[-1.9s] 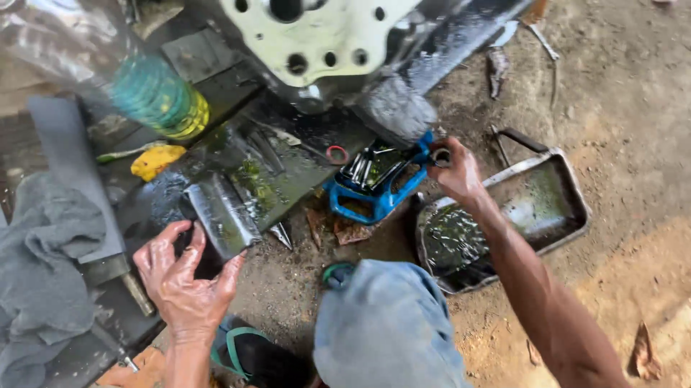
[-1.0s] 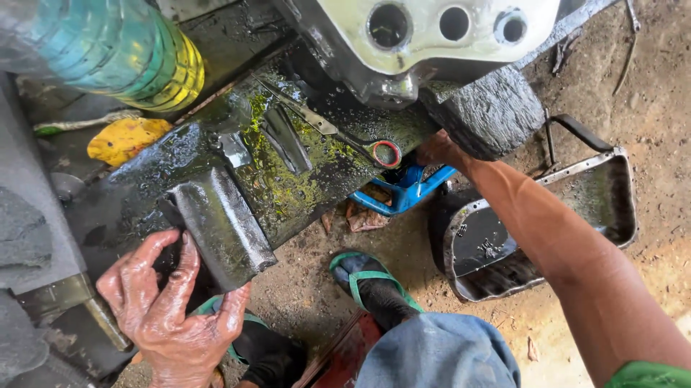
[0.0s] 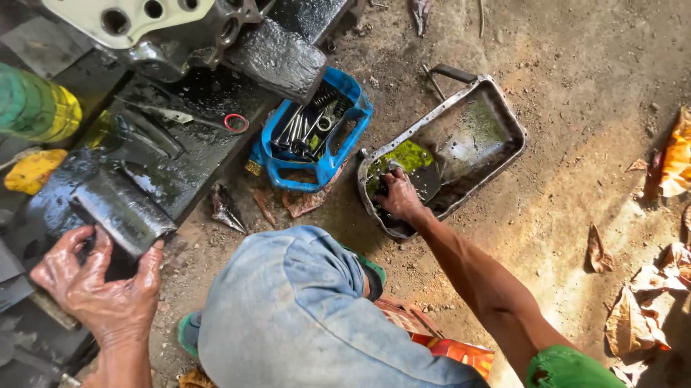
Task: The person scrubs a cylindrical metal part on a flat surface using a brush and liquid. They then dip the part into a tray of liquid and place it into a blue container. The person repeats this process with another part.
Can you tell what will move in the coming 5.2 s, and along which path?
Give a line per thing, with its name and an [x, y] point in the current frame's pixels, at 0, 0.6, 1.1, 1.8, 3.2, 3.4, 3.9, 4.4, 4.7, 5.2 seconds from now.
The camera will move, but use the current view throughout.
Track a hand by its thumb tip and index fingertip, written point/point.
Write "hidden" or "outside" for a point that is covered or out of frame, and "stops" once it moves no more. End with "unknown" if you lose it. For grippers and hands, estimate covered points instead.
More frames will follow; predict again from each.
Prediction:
metal coil valve spring: hidden [426, 185] [343, 183] [144, 178] hidden [116, 153] [101, 149] [161, 182] [141, 181] [99, 165]
left hand: [157, 248]/[120, 239] [141, 239]/[99, 224] [129, 247]/[75, 234] [155, 234]/[100, 207] [153, 225]/[114, 199] [154, 230]/[104, 200] [159, 230]/[106, 201] [152, 226]/[104, 200] [153, 227]/[104, 201] [160, 225]/[108, 198]
right hand: [377, 199]/[385, 177] [439, 179]/[425, 159] [408, 181]/[405, 153] [141, 197]/[126, 164] [139, 175]/[111, 163] [139, 168]/[107, 144] [118, 159]/[86, 142] [168, 193]/[156, 173] [152, 185]/[137, 171] [118, 174]/[100, 155]

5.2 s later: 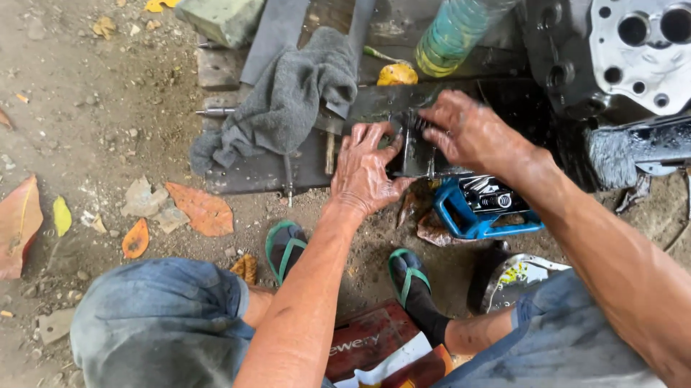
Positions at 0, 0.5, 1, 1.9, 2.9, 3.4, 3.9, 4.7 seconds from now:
metal coil valve spring: [419, 122] [429, 105] [422, 141] [434, 102] [418, 150] [437, 118] [422, 159] [418, 162]
right hand: [426, 136]/[422, 117] [431, 119]/[429, 94] [423, 149]/[421, 133] [434, 115]/[431, 79] [420, 157]/[420, 136] [435, 125]/[433, 108] [426, 168]/[424, 151] [418, 172]/[416, 155]

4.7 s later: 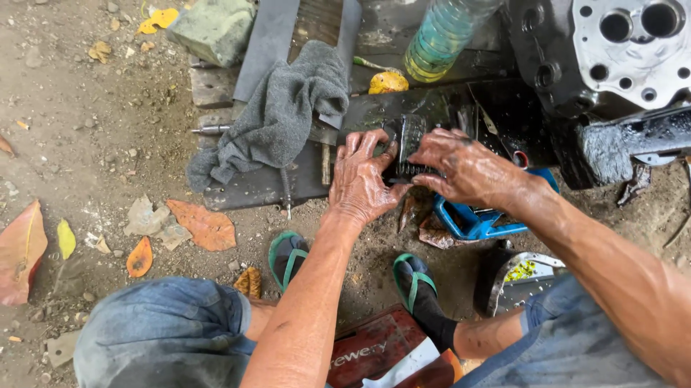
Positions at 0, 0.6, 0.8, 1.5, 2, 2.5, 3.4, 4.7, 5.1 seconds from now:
metal coil valve spring: [413, 168] [423, 127] [419, 121] [415, 158] [450, 114] [433, 151] [445, 114] [444, 144] [440, 146]
right hand: [414, 179]/[412, 162] [425, 140]/[422, 117] [425, 133]/[424, 114] [417, 170]/[413, 153] [430, 131]/[447, 106] [418, 167]/[431, 152] [424, 129]/[439, 117] [421, 154]/[438, 152] [418, 148]/[431, 139]

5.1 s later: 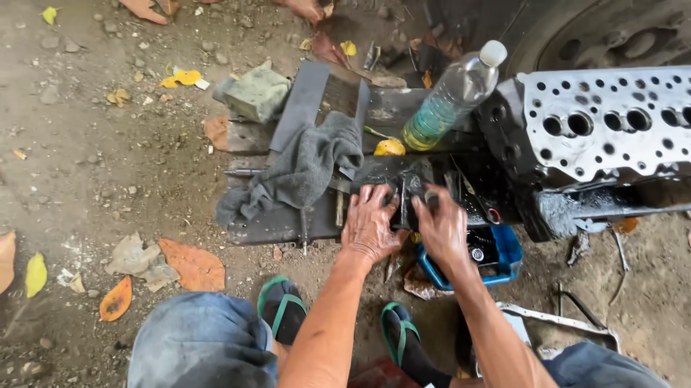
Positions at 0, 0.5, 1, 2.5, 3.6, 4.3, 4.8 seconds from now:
metal coil valve spring: [430, 199] [428, 183] [422, 215] [424, 214] [443, 169] [434, 199] [428, 196]
right hand: [413, 200]/[422, 194] [409, 192]/[425, 195] [404, 219]/[421, 221] [408, 217]/[423, 217] [423, 174]/[442, 180] [428, 210]/[435, 193] [411, 207]/[422, 196]

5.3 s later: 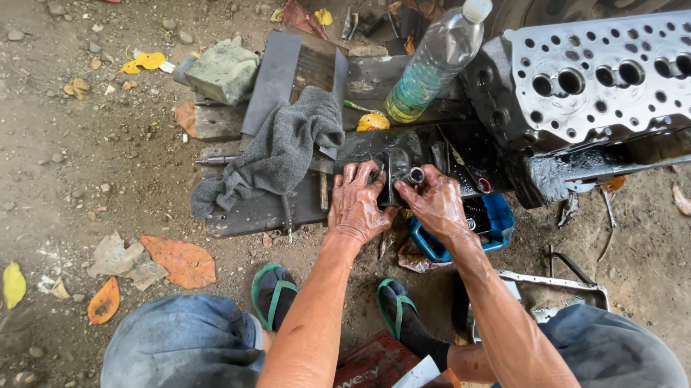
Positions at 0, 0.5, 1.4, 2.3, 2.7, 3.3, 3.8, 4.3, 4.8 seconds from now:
metal coil valve spring: [413, 177] [412, 175] [412, 144] [411, 181] [406, 191] [412, 140] [408, 170] [406, 186] [407, 151]
right hand: [398, 185]/[409, 181] [392, 184]/[414, 186] [395, 153]/[417, 159] [390, 181]/[405, 182] [389, 190]/[405, 188] [395, 143]/[412, 141] [387, 172]/[406, 168] [391, 185]/[403, 184] [389, 156]/[405, 156]

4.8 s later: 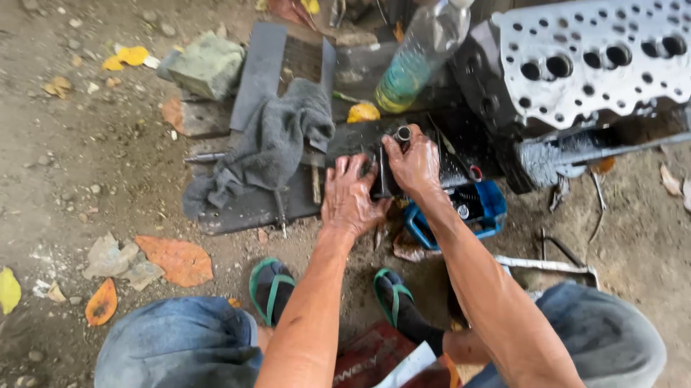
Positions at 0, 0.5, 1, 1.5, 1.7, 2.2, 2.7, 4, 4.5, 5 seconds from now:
metal coil valve spring: [402, 136] [399, 146] [423, 120] [454, 166] [432, 161] [401, 164] [399, 169] [399, 132] [405, 151] [402, 173]
left hand: [384, 202]/[376, 169] [385, 201]/[374, 168] [384, 197]/[371, 164] [381, 197]/[370, 164] [384, 197]/[372, 164] [384, 198]/[373, 163] [384, 197]/[373, 164] [384, 197]/[373, 164] [384, 200]/[373, 167] [384, 188]/[374, 165]
right hand: [384, 141]/[400, 141] [383, 151]/[399, 147] [405, 117]/[412, 131] [465, 138]/[444, 160] [418, 154]/[419, 171] [389, 177]/[403, 161] [382, 177]/[397, 172] [380, 143]/[398, 136] [383, 158]/[399, 156] [384, 182]/[397, 175]

